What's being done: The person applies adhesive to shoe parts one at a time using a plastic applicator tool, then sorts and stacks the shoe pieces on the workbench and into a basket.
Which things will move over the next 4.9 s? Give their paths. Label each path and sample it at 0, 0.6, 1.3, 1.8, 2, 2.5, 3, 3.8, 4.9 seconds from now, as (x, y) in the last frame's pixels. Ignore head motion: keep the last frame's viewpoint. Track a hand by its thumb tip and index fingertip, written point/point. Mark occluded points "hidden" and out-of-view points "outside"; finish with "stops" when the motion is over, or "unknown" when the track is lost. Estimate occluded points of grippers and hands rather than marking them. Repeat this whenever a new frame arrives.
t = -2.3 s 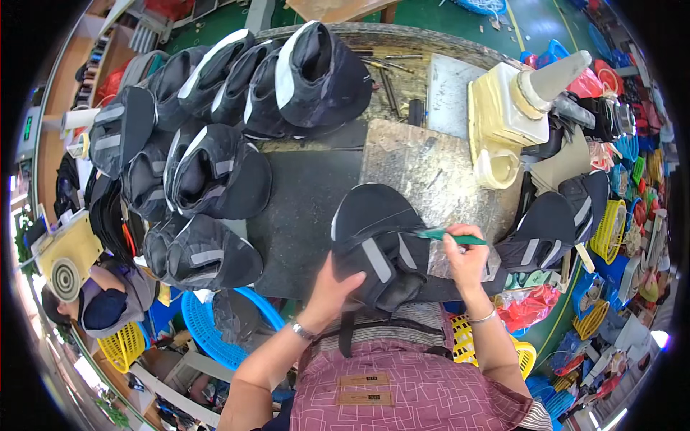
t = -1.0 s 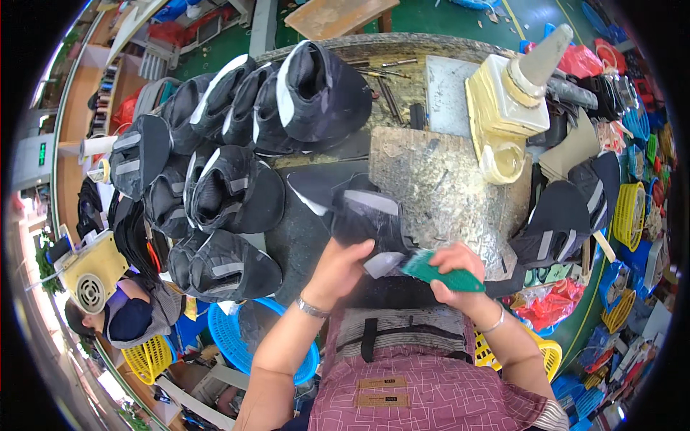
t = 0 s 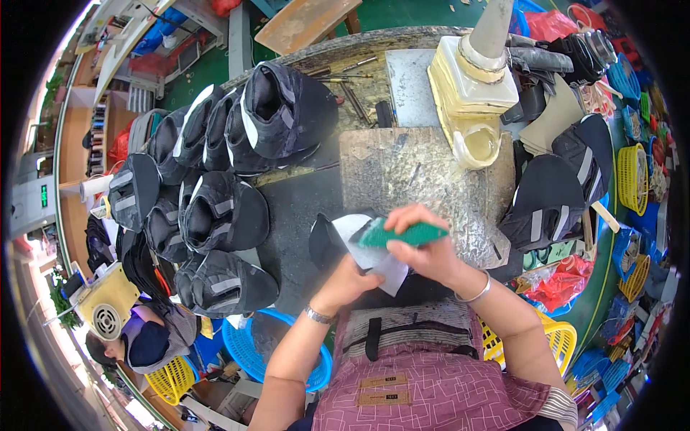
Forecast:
green plastic glue brush: (401, 234) (504, 146) (416, 259) (397, 264) (424, 259) (561, 243) (541, 292) (403, 291) (403, 260)
black shoe upper with gray stripes: (356, 250) (342, 225) (354, 251) (212, 197) (140, 167) (143, 180) stops
black shoe upper with gray stripes: (544, 205) (544, 205) (544, 205) (544, 205) (544, 205) (544, 205) (544, 221) (333, 262) (370, 252)
left hand: (381, 278)/(380, 242) (367, 266)/(358, 240) (326, 272)/(323, 236) (177, 234)/(173, 211) (135, 201)/(138, 191) (286, 218)/(276, 190) (529, 242)/(525, 231) (309, 280)/(314, 259) (370, 291)/(360, 259)
right hand: (398, 239)/(411, 228) (513, 145)/(509, 150) (397, 272)/(419, 257) (390, 279)/(404, 258) (423, 269)/(429, 245) (558, 243)/(576, 230) (542, 291)/(549, 272) (404, 274)/(388, 260) (386, 272)/(398, 255)

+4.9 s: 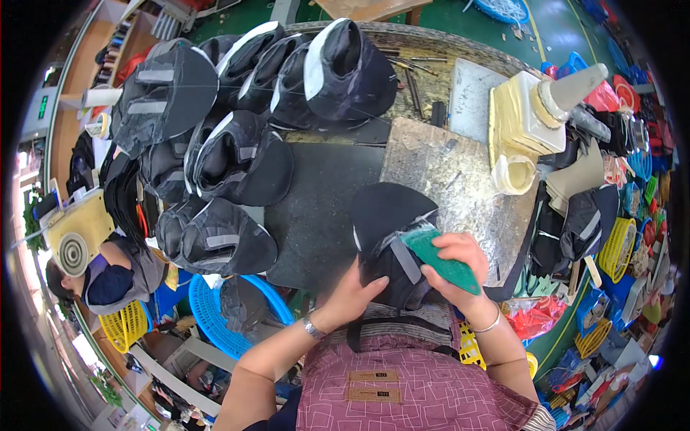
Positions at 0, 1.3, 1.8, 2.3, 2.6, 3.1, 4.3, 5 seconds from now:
green plastic glue brush: (442, 259) (488, 208) (480, 284) (541, 181) (534, 199) (487, 254) (522, 264) (524, 278)
black shoe upper with gray stripes: (395, 242) (398, 244) (411, 236) (367, 218) (399, 222) (408, 217) (413, 230) (177, 88)
left hand: (385, 281)/(380, 247) (386, 277)/(389, 255) (410, 270)/(416, 249) (415, 262)/(398, 235) (421, 244)/(420, 224) (418, 218)/(422, 197) (390, 229)/(411, 211) (148, 124)/(158, 111)
right hand: (419, 266)/(441, 253) (480, 209)/(491, 205) (462, 288)/(479, 279) (546, 188)/(544, 184) (550, 195)/(542, 196) (470, 251)/(485, 245) (506, 267)/(522, 258) (521, 266)/(530, 257)

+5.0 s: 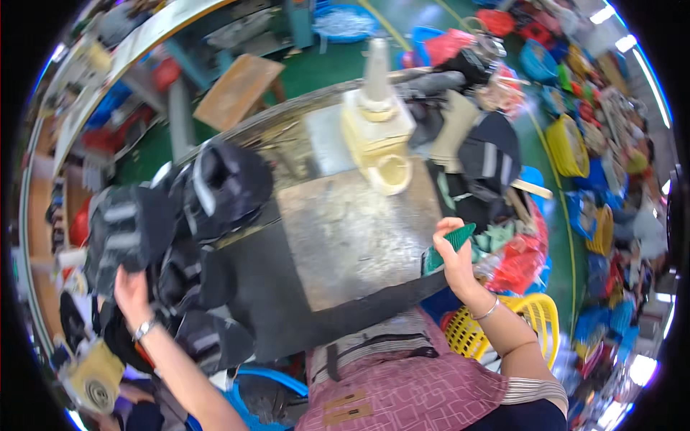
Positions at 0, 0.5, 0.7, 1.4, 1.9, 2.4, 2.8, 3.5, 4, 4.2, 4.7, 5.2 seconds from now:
green plastic glue brush: (448, 247) (535, 184) (544, 186) (470, 297) (359, 319) (327, 300) (341, 282) (369, 314) (421, 177) (415, 172) (344, 278) (371, 240)
black shoe upper with gray stripes: (489, 154) (500, 159) (509, 166) (424, 234) (277, 348) (255, 327) (262, 307) (288, 310) (300, 285) (310, 275) (312, 282) (312, 285)
left hand: (119, 265)/(123, 254) (380, 239)/(383, 224) (452, 177)/(445, 171) (408, 253)/(415, 213) (249, 367)/(265, 319) (285, 307)/(279, 292) (281, 281)/(287, 283) (273, 326)/(289, 302) (280, 304)/(286, 284) (299, 296)/(301, 286) (333, 315)/(318, 294) (327, 317)/(318, 298)
right hand: (438, 240)/(443, 228) (528, 182)/(530, 179) (540, 183)/(538, 180) (459, 310)/(464, 293) (349, 350)/(344, 333) (302, 290)/(306, 286) (316, 264)/(324, 270) (368, 328)/(358, 326) (422, 184)/(422, 177) (423, 168)/(423, 168) (338, 299)/(338, 281) (369, 248)/(372, 239)

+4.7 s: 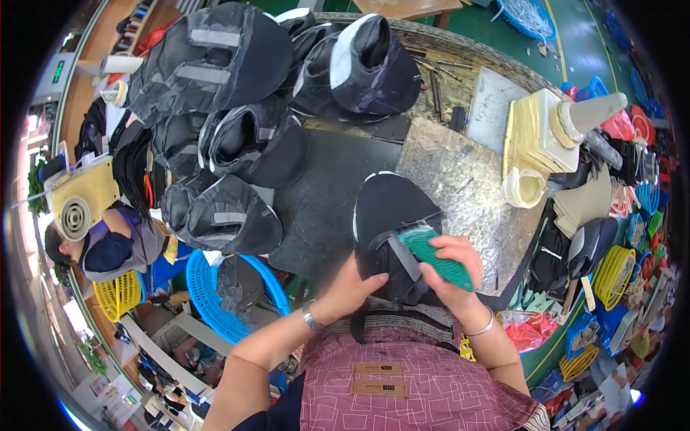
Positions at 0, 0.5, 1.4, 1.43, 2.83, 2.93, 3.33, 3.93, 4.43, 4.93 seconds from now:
green plastic glue brush: (437, 259) (467, 231) (538, 254) (539, 236) (513, 241) (518, 235) (522, 209) (510, 264) (499, 245) (180, 224)
black shoe upper with gray stripes: (396, 237) (392, 239) (359, 265) (360, 260) (409, 195) (405, 197) (429, 223) (263, 159) (161, 174) (146, 163)
left hand: (386, 278)/(382, 245) (376, 274)/(377, 247) (380, 270)/(394, 248) (380, 259)/(394, 242) (435, 245)/(427, 202) (434, 246)/(428, 211) (426, 234)/(435, 205) (195, 216)/(201, 178) (138, 191)/(129, 193) (441, 56)/(440, 33)
right hand: (412, 274)/(431, 259) (459, 236)/(470, 231) (519, 275)/(532, 270) (534, 251)/(541, 245) (512, 240)/(513, 240) (529, 233)/(525, 233) (518, 212)/(524, 216) (525, 267)/(522, 259) (517, 240)/(513, 227) (180, 249)/(159, 242)

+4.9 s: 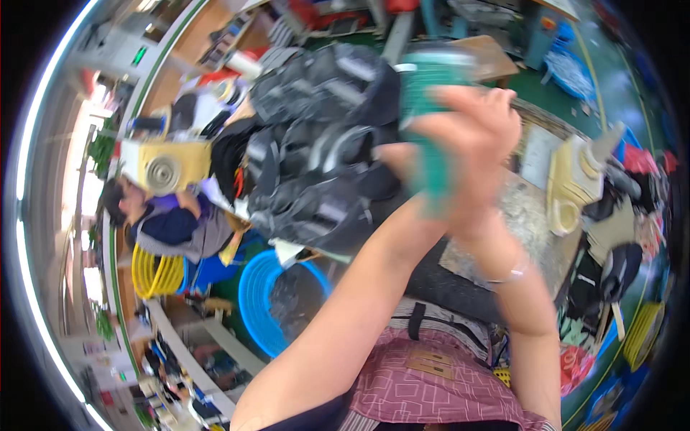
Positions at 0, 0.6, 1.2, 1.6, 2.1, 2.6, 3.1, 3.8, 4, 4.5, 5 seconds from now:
green plastic glue brush: (433, 129) (566, 309) (570, 354) (583, 251) (543, 247) (526, 232) (521, 239) (587, 237) (581, 227) (522, 255) (531, 276)
black shoe upper with gray stripes: (619, 270) (619, 270) (589, 280) (481, 232) (480, 239) (477, 241) (490, 237) (464, 254) (470, 242) (470, 242) (467, 230)
left hand: (512, 112)/(511, 96) (526, 140)/(522, 130) (591, 275)/(592, 273) (468, 243)/(472, 236) (472, 267)/(469, 244) (466, 266)/(467, 244) (476, 269)/(482, 251) (473, 272)/(469, 258) (484, 247)/(483, 237) (481, 267)/(486, 242) (478, 257)/(476, 224)
right hand: (403, 153)/(429, 128) (566, 286)/(581, 286) (580, 342)/(586, 327) (583, 259)/(588, 251) (547, 250)/(549, 244) (516, 234)/(526, 230) (521, 234)/(527, 231) (591, 240)/(591, 236) (588, 229)/(586, 230) (523, 244)/(527, 245) (529, 274)/(534, 273)

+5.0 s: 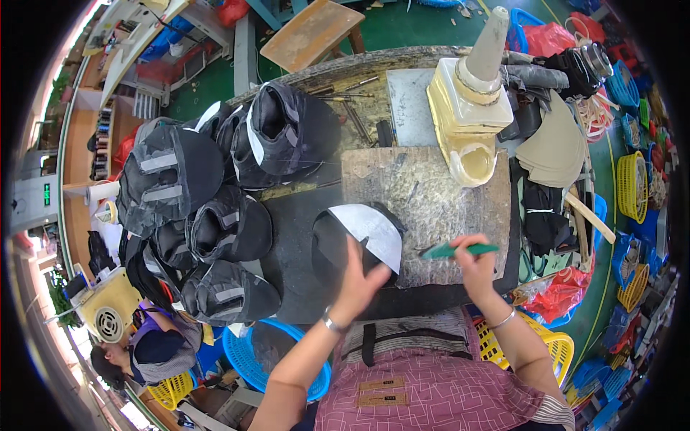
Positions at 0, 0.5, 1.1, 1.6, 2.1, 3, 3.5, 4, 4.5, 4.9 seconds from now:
green plastic glue brush: (458, 250) (429, 200) (460, 259) (503, 167) (461, 171) stops
black shoe upper with gray stripes: (357, 244) (373, 269) (276, 276) (164, 265) stops
stack of black and white shoe uppers: hidden hidden hidden hidden hidden (520, 369) (532, 370) (574, 365) (573, 200) (560, 193)
left hand: (382, 266)/(361, 233) (357, 282)/(365, 258) (244, 292)/(244, 284) (142, 307)/(139, 302) outside (540, 348)/(538, 343) (552, 341)/(544, 349) (574, 312)/(579, 315) (500, 198)/(500, 200) (535, 223)/(513, 215)
right hand: (452, 254)/(457, 250) (414, 220)/(427, 215) (473, 256)/(468, 253) (502, 171)/(508, 167) (522, 302)/(538, 291) (518, 394)/(511, 389) (532, 392)/(532, 384) (511, 430)/(532, 422) (561, 277)/(566, 255) (583, 269)/(592, 249)

